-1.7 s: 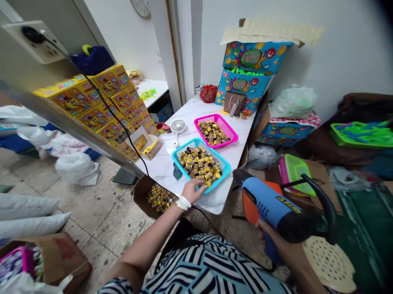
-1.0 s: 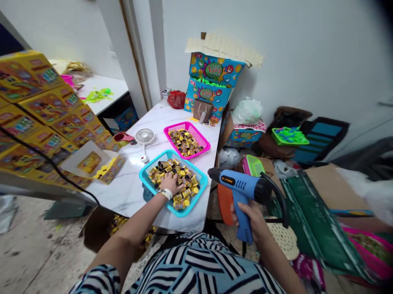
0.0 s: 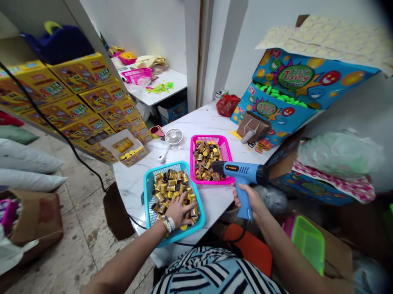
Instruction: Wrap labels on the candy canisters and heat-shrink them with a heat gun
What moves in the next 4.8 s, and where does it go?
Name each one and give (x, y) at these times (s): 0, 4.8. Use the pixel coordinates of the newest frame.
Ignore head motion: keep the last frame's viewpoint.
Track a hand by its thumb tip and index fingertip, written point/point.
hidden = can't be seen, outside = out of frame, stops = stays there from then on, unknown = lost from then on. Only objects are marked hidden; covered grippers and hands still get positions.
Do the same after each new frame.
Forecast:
blue heat gun: (244, 174) (231, 132)
right hand: (238, 184)/(236, 188) (232, 145)/(236, 144)

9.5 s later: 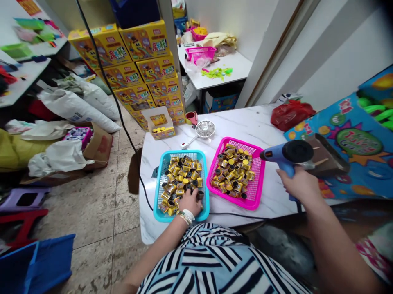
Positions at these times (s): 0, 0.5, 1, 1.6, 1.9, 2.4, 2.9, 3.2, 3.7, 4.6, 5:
blue heat gun: hidden (273, 153) (266, 148) (257, 141) (258, 142) (258, 148) (245, 153) (243, 155) (252, 173) (255, 188) (237, 179)

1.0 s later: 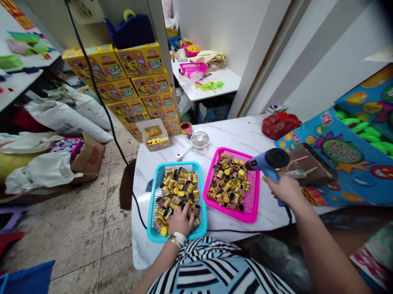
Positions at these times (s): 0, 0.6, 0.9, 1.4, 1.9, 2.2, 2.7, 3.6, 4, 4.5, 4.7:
blue heat gun: (260, 158) (250, 152) (252, 153) (251, 159) (240, 165) (238, 167) (248, 185) (252, 201) (233, 191) (247, 198) (274, 205)

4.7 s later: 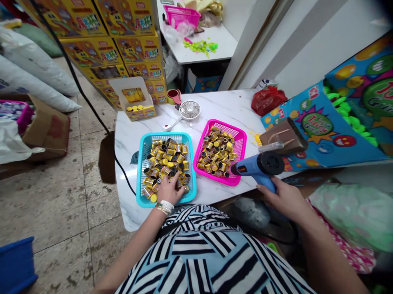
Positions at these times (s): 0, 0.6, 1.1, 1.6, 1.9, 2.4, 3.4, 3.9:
blue heat gun: (259, 168) (251, 166) (262, 172) (272, 161) (272, 158) (261, 158) (278, 170) (270, 174)
pink basket of candy canisters: (220, 152) (222, 152) (222, 159) (223, 163) stops
left hand: (183, 186)/(178, 172) (203, 177)/(204, 172) (217, 194)/(213, 191) (191, 184)/(190, 180) (190, 191)/(189, 186) (189, 189)/(189, 184) (223, 190)/(227, 181) (219, 166)/(217, 159)
right hand: (258, 185)/(264, 185) (252, 184)/(256, 185) (264, 190)/(267, 190) (271, 181)/(275, 179) (269, 177)/(273, 175) (261, 174)/(264, 171) (275, 187)/(279, 192) (269, 190)/(271, 192)

